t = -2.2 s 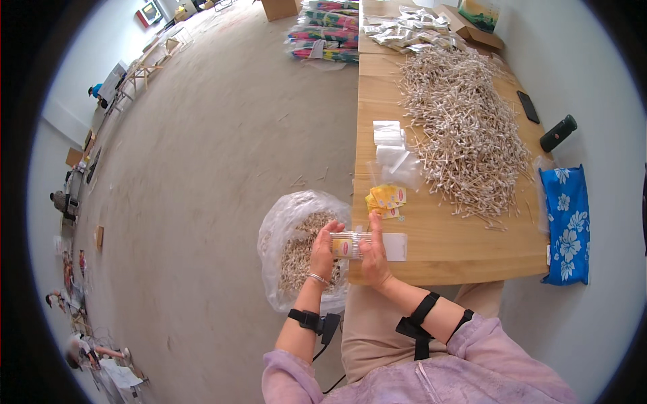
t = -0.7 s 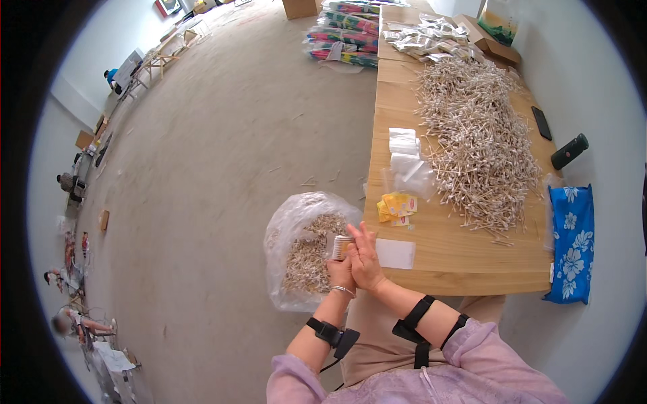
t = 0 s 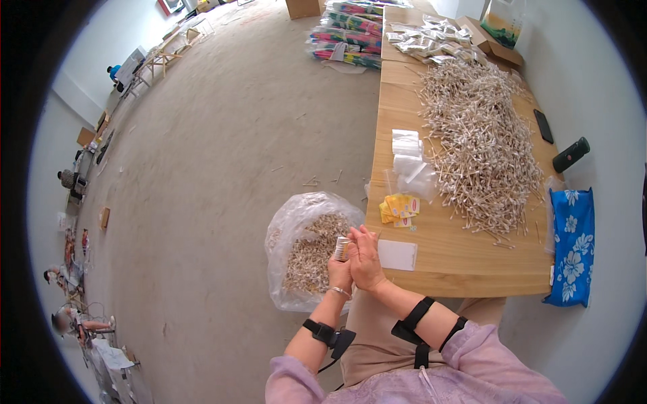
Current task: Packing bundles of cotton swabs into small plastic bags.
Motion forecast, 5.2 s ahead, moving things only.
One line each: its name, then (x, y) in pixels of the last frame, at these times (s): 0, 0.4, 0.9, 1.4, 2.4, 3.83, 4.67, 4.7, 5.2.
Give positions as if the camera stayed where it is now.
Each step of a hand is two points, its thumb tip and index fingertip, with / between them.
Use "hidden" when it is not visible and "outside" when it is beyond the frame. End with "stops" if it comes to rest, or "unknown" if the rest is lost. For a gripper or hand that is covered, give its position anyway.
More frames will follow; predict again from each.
small clear bag of cotton swabs with yellow label: (343, 248) (344, 249) (350, 249) (338, 241) (402, 259) (423, 280) (426, 268) stops
left hand: (356, 248)/(354, 242) (359, 262)/(354, 251) (344, 234)/(353, 234) (339, 234)/(345, 237) (400, 251)/(402, 243) (430, 288)/(433, 281) (430, 275)/(430, 261) (429, 274)/(429, 261) (423, 266)/(425, 266)
right hand: (350, 245)/(350, 229) (352, 242)/(353, 227) (357, 245)/(358, 225) (342, 250)/(350, 223) (410, 247)/(418, 242) (439, 291)/(444, 287) (438, 269)/(438, 266) (437, 269)/(438, 266) (432, 270)/(434, 270)

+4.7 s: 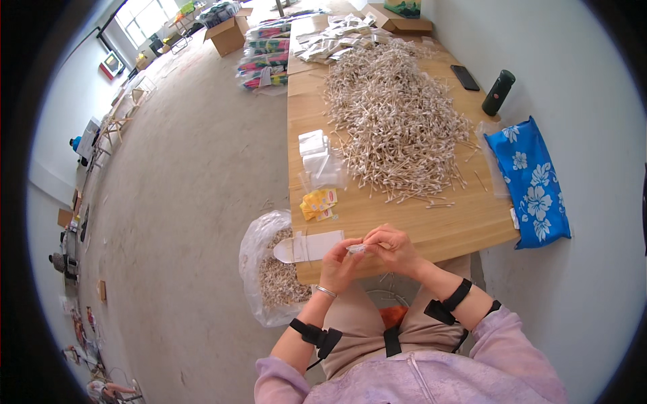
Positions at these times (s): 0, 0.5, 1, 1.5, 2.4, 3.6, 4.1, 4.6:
left hand: (364, 255)/(362, 243) (357, 249)/(360, 248) (362, 258)/(357, 243) (361, 252)/(355, 246) (357, 255)/(356, 245) (353, 255)/(359, 247) (356, 247)/(352, 240) (357, 241)/(353, 241)

